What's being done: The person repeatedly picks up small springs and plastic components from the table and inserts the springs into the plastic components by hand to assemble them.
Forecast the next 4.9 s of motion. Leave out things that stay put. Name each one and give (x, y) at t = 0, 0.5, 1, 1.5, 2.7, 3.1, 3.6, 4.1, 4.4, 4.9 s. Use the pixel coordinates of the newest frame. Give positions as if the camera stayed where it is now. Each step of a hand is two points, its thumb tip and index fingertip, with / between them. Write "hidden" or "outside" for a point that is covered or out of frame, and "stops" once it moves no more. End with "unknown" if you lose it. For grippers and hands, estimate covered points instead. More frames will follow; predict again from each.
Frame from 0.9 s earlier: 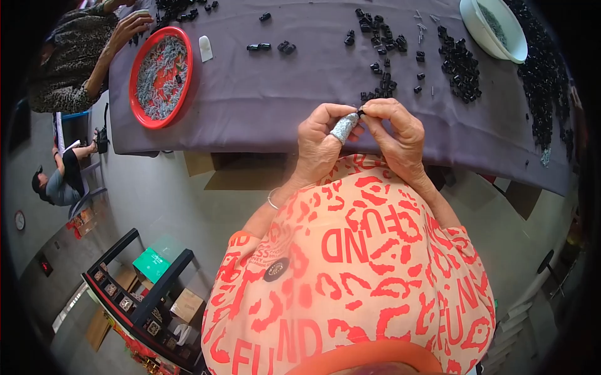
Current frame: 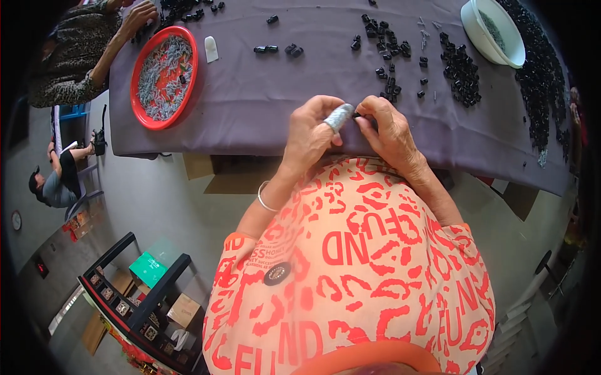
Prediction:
small black plastic component: hidden hidden hidden hidden hidden hidden hidden (358, 110) (379, 113) (370, 119)
left hand: (343, 118)/(342, 109) (352, 114)/(348, 112) (339, 140)/(337, 124) (345, 134)/(342, 118) (331, 103)/(334, 92) (337, 105)/(337, 94) (338, 105)/(341, 95) (347, 114)/(349, 105) (367, 119)/(366, 108) (362, 117)/(363, 118)
right hand: (361, 118)/(362, 105) (362, 120)/(359, 103) (315, 142)/(304, 107) (321, 142)/(315, 105) (368, 62)/(365, 52) (373, 72)/(369, 61) (363, 57)/(364, 53) (370, 119)/(367, 108) (385, 117)/(387, 101) (409, 112)/(415, 103)

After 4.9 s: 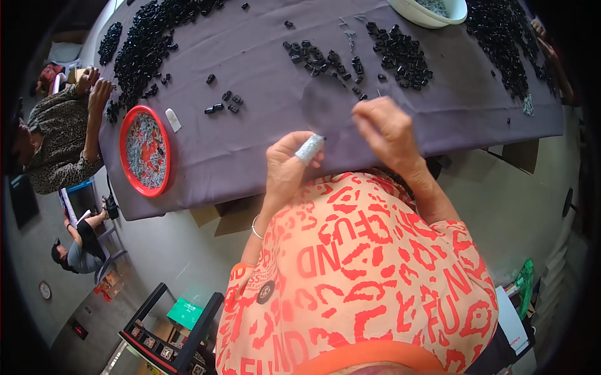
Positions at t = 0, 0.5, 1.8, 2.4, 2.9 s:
small black plastic component: (324, 139) (307, 132) (313, 138) (316, 140) (310, 136)
small metal spring: (378, 93) hidden (313, 138) (317, 140) (312, 133)
left hand: (315, 140)/(318, 139) (296, 136)/(305, 133) (309, 141)/(309, 136) (310, 145)/(311, 139) (303, 140)/(307, 136)
right hand: (360, 118)/(360, 109) (379, 95)/(379, 91) (323, 138)/(320, 133) (326, 138)/(324, 134) (325, 119)/(321, 112)

